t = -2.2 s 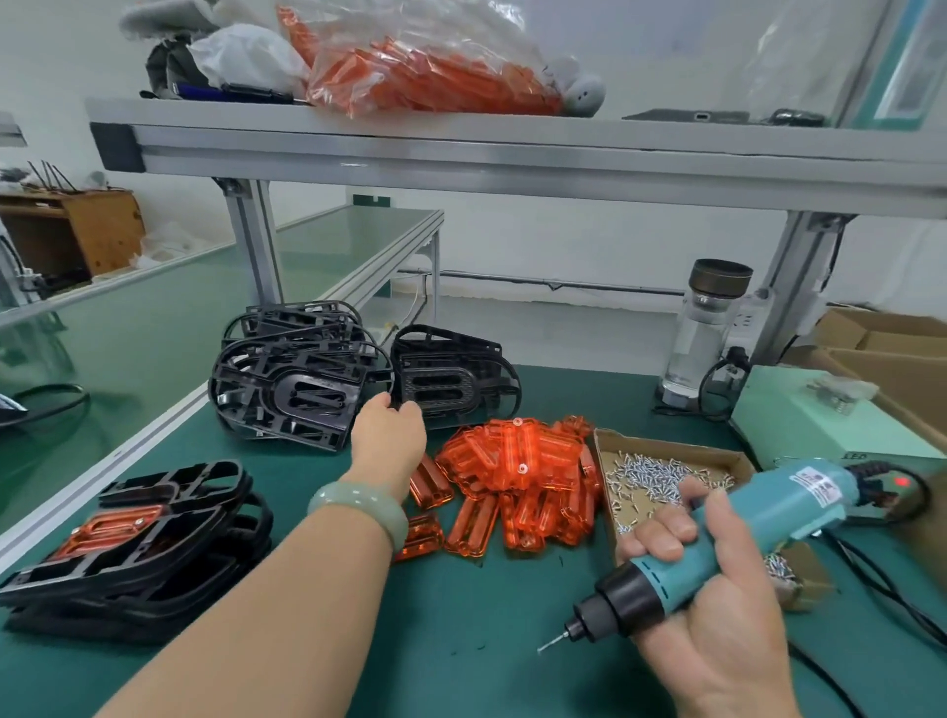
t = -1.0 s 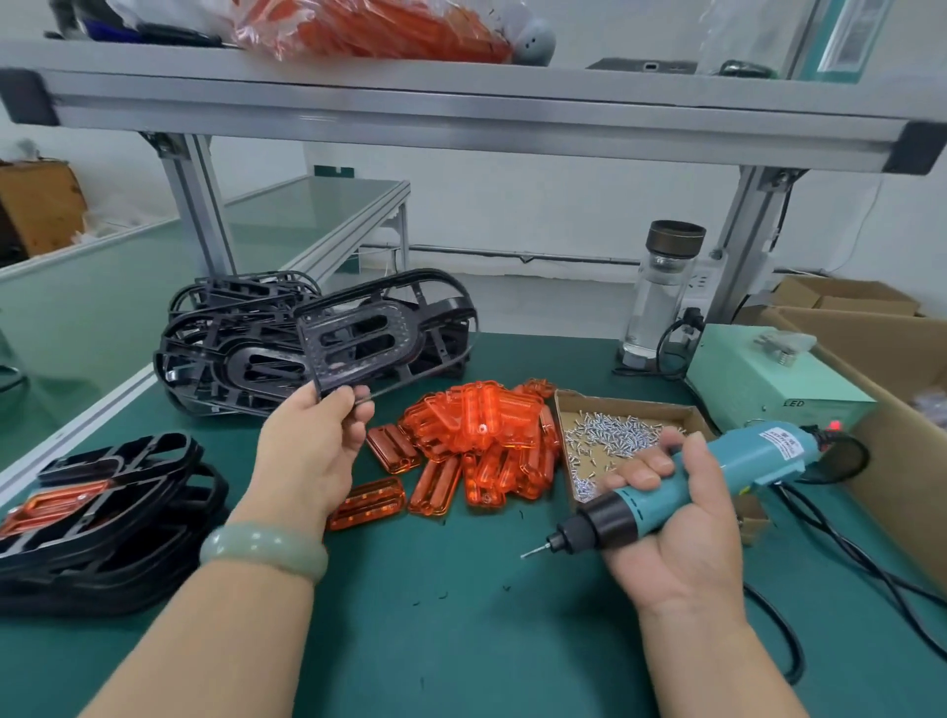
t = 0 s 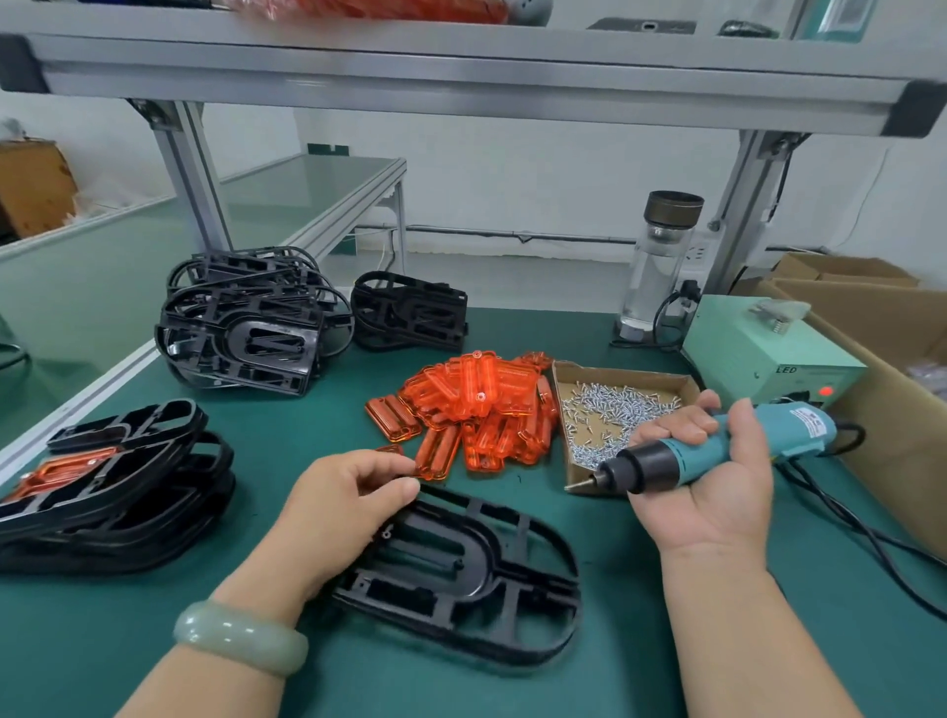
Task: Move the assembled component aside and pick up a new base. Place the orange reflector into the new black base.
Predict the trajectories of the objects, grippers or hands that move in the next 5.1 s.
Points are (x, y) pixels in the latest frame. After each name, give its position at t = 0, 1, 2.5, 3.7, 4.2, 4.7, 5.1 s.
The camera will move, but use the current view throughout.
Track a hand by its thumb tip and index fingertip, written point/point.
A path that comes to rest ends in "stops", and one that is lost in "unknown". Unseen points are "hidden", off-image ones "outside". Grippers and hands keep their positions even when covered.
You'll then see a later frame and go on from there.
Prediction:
teal electric screwdriver: (713, 449) (693, 451) (688, 452) (689, 453) (690, 451) (696, 450) (709, 449)
black plastic base: (459, 570) (470, 550) (472, 554) (472, 554) (474, 553) (500, 558) (548, 569)
orange reflector: (385, 450) (385, 450) (445, 474) (431, 541) (434, 549) (462, 553) (463, 552)
left hand: (417, 485)/(420, 472) (450, 598)/(464, 468) (450, 510)/(441, 457) (432, 568)/(436, 522) (418, 556)/(419, 542) (449, 550)/(443, 556) (530, 513)/(531, 464)
right hand: (735, 395)/(710, 398) (708, 394)/(686, 399) (701, 398)/(679, 403) (700, 398)/(679, 405) (699, 398)/(681, 404) (706, 396)/(685, 403) (718, 394)/(699, 401)

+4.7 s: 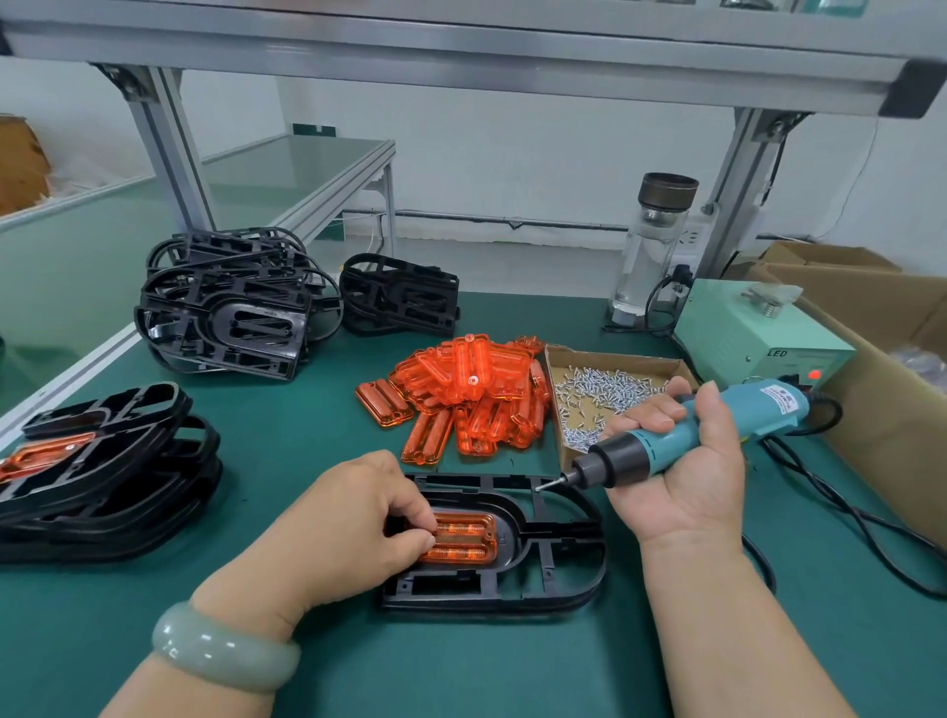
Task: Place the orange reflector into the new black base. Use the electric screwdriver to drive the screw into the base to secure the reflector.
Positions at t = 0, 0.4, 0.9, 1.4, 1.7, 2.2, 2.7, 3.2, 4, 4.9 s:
teal electric screwdriver: (690, 432) (702, 431) (708, 432) (710, 430) (703, 427) (700, 426) (689, 425) (671, 426) stops
left hand: (441, 535)/(435, 541) (523, 497)/(524, 448) (533, 554)/(528, 437) (587, 424)/(601, 435) (589, 419)/(591, 428) (604, 403)/(609, 386) (518, 332)/(533, 347) (373, 384)/(391, 394) (421, 425)/(445, 421) (459, 441)/(458, 454)
right hand: (700, 379)/(679, 385) (712, 376)/(693, 383) (720, 375)/(700, 380) (727, 373)/(701, 378) (718, 372)/(692, 374) (717, 372)/(688, 374) (704, 370)/(679, 375) (678, 369)/(655, 373) (680, 370)/(653, 376) (683, 372)/(657, 385)

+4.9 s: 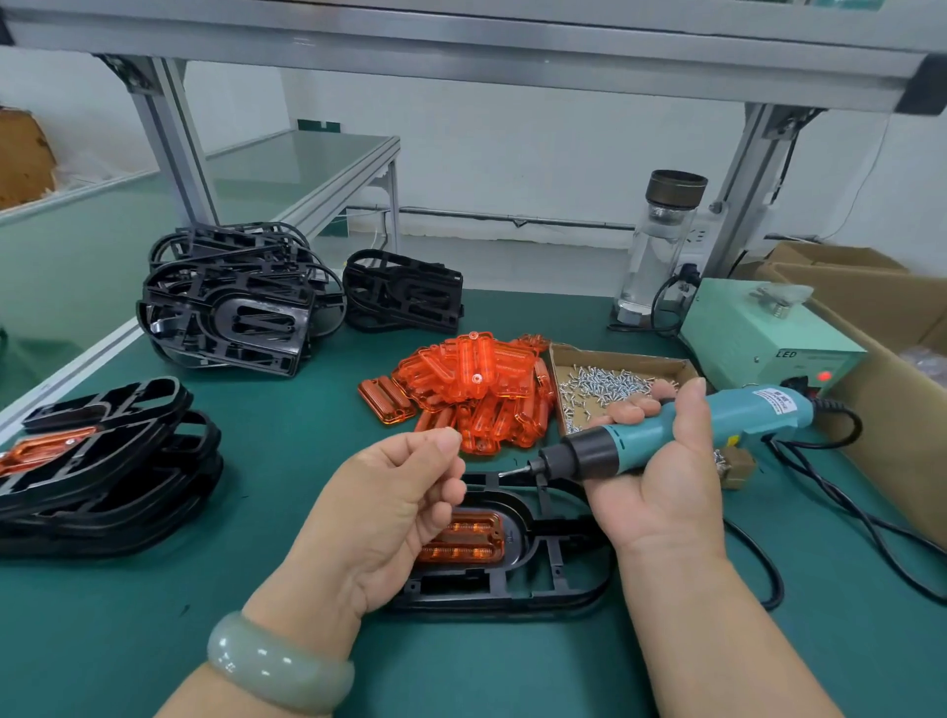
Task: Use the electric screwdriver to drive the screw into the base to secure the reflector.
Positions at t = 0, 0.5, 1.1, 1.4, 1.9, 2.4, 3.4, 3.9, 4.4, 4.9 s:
teal electric screwdriver: (675, 431) (679, 437) (681, 436) (678, 436) (681, 433) (687, 434) (703, 429) (701, 410) (703, 396) (694, 384)
orange reflector: (460, 537) (460, 537) (460, 537) (460, 537) (460, 537) (460, 537) (467, 539) (482, 551) stops
small silver screw: hidden (491, 458) (508, 471) (511, 471) (509, 474) (507, 472) (514, 487) (515, 525) (517, 537) (512, 544)
left hand: (462, 441)/(462, 453) (484, 473)/(489, 459) (510, 465)/(512, 485) (510, 464)/(517, 488) (503, 464)/(509, 494) (495, 471)/(506, 478) (468, 531)/(484, 518) (486, 533)/(497, 524) stops
right hand: (693, 372)/(665, 386) (682, 373)/(664, 390) (686, 372)/(666, 388) (683, 373)/(663, 389) (682, 373)/(665, 387) (693, 373)/(671, 388) (694, 367)/(683, 390) (660, 364)/(663, 383) (645, 363)/(646, 368) (626, 368)/(624, 363)

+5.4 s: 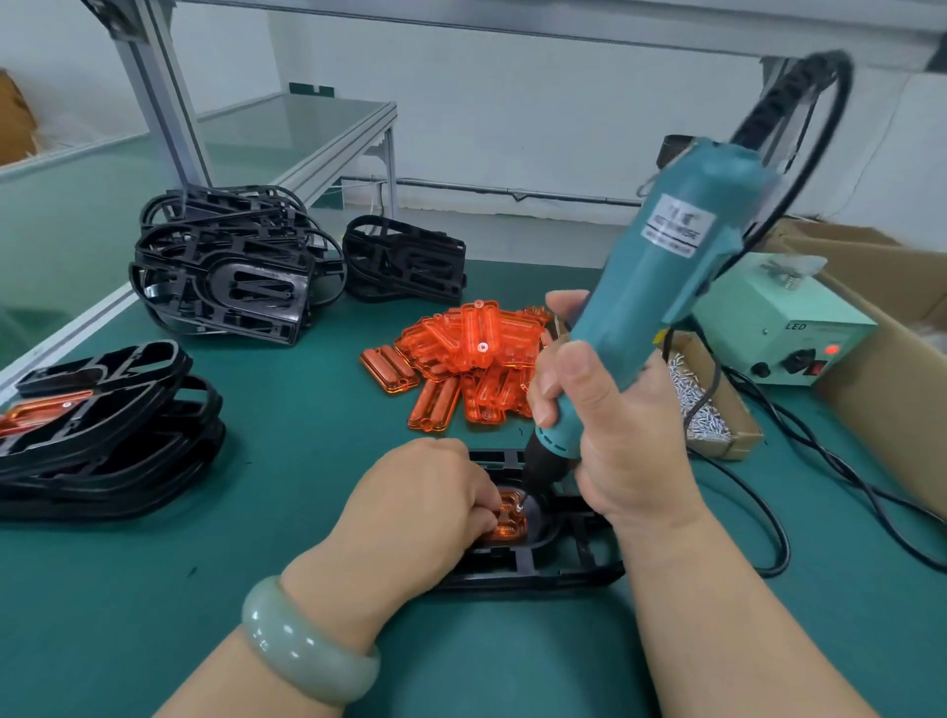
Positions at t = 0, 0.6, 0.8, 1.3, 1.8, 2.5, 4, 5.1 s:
teal electric screwdriver: (639, 303) (664, 315) (658, 313) (645, 317) (686, 330) (722, 353) (744, 381) (735, 386)
left hand: (502, 502)/(506, 495) (501, 496)/(513, 482) (502, 494)/(511, 481) (500, 494)/(507, 480) (500, 494)/(507, 482) (501, 495)/(508, 486) (606, 386)/(602, 403) (614, 379)/(637, 362)
right hand: (565, 332)/(541, 300) (578, 346)/(573, 316) (560, 350)/(574, 345) (541, 351)/(565, 331) (570, 350)/(588, 320) (659, 331)/(651, 315) (754, 327)/(722, 325) (753, 334)/(721, 328)

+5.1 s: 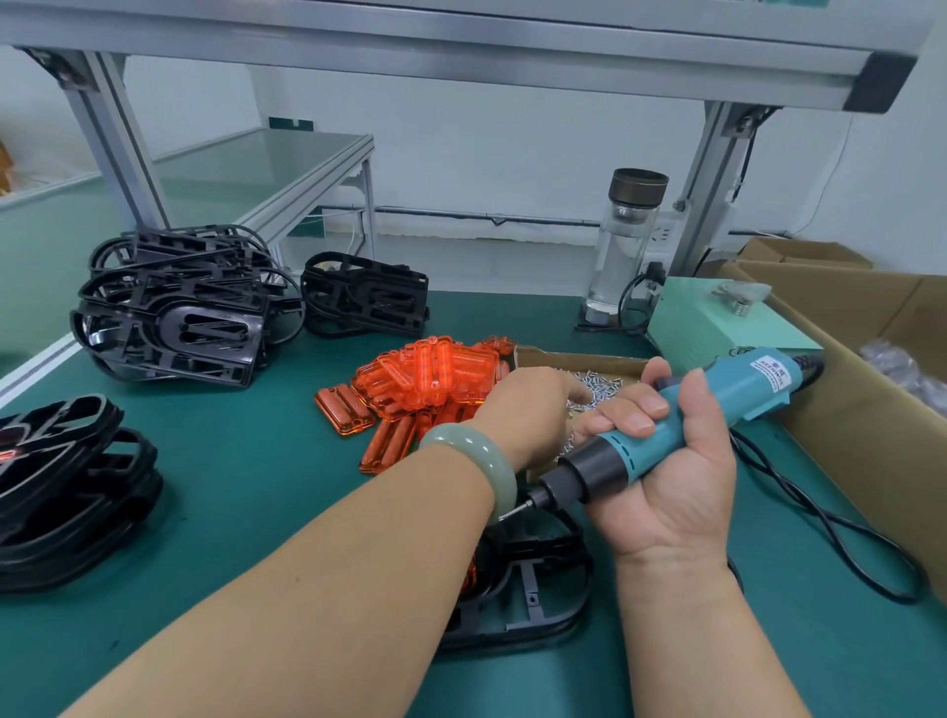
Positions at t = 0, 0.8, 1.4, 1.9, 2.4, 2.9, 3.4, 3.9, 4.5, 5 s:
teal electric screwdriver: (673, 423) (662, 427) (646, 431) (627, 440) (629, 444) (634, 448) (628, 448) (631, 445) (632, 445) (641, 445)
small silver screw: hidden hidden hidden hidden hidden hidden (433, 476) (445, 478) (445, 477) (460, 476)
left hand: (568, 413)/(592, 395) (523, 362)/(525, 381) (372, 395)/(398, 417) (393, 463)/(409, 441) (410, 484)/(417, 463) (412, 468)/(429, 465) (436, 479)/(455, 483) (442, 480)/(460, 483) (440, 473)/(458, 482) (449, 467)/(461, 483)
right hand: (687, 371)/(657, 365) (686, 369)/(654, 369) (664, 371)/(630, 377) (646, 380)/(620, 391) (643, 377)/(622, 395) (665, 380)/(631, 400) (664, 381)/(626, 397) (665, 380)/(629, 396) (663, 381)/(631, 395) (671, 379)/(638, 397)

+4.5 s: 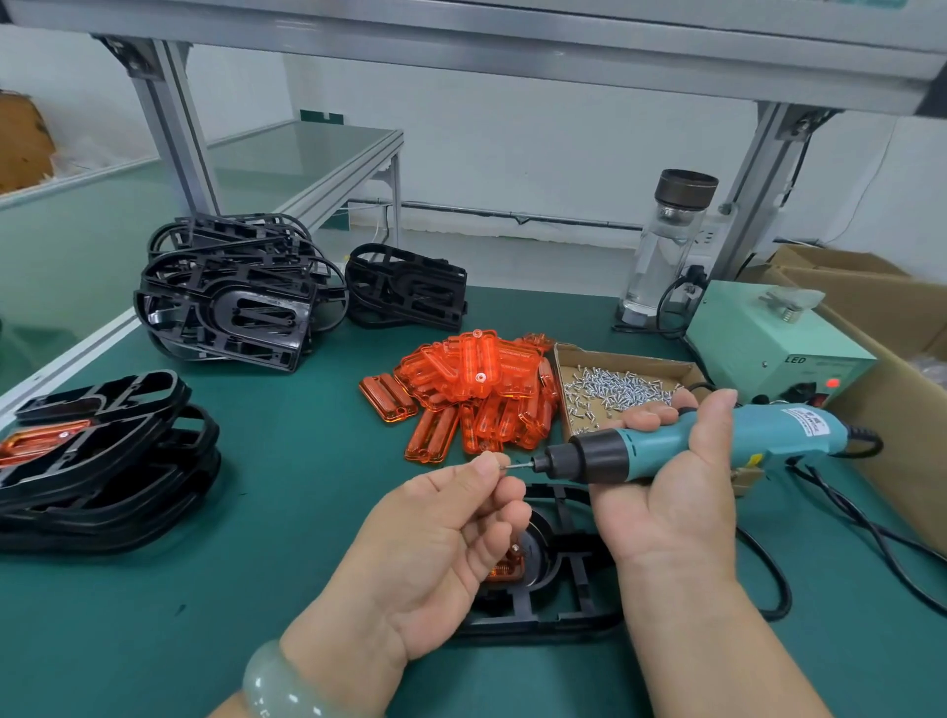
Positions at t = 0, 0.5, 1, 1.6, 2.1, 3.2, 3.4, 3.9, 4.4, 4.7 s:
teal electric screwdriver: (690, 446) (700, 446) (705, 446) (702, 445) (686, 433) (641, 404) (639, 402) (615, 374) (608, 369) (562, 359)
orange reflector: (505, 563) (505, 563) (505, 563) (505, 563) (475, 557) stops
small silver screw: (506, 466) (515, 467) (505, 466) (503, 471) (478, 509) (455, 544) (454, 546) (445, 550) (442, 551) (433, 557)
left hand: (501, 463)/(519, 472) (504, 457)/(515, 474) (490, 450)/(517, 454) (492, 473)/(498, 452) (447, 570)/(454, 517) (465, 571)/(466, 520) (465, 570)/(466, 521) (465, 570)/(466, 518) (465, 568)/(465, 514) (467, 569)/(475, 512)
right hand: (726, 383)/(689, 396) (736, 380)/(697, 398) (737, 379)/(700, 395) (729, 377)/(693, 392) (685, 375)/(653, 388) (588, 369)/(582, 382) (584, 371)/(578, 376) (532, 364)/(541, 353) (525, 368)/(533, 357) (485, 376)/(479, 347)

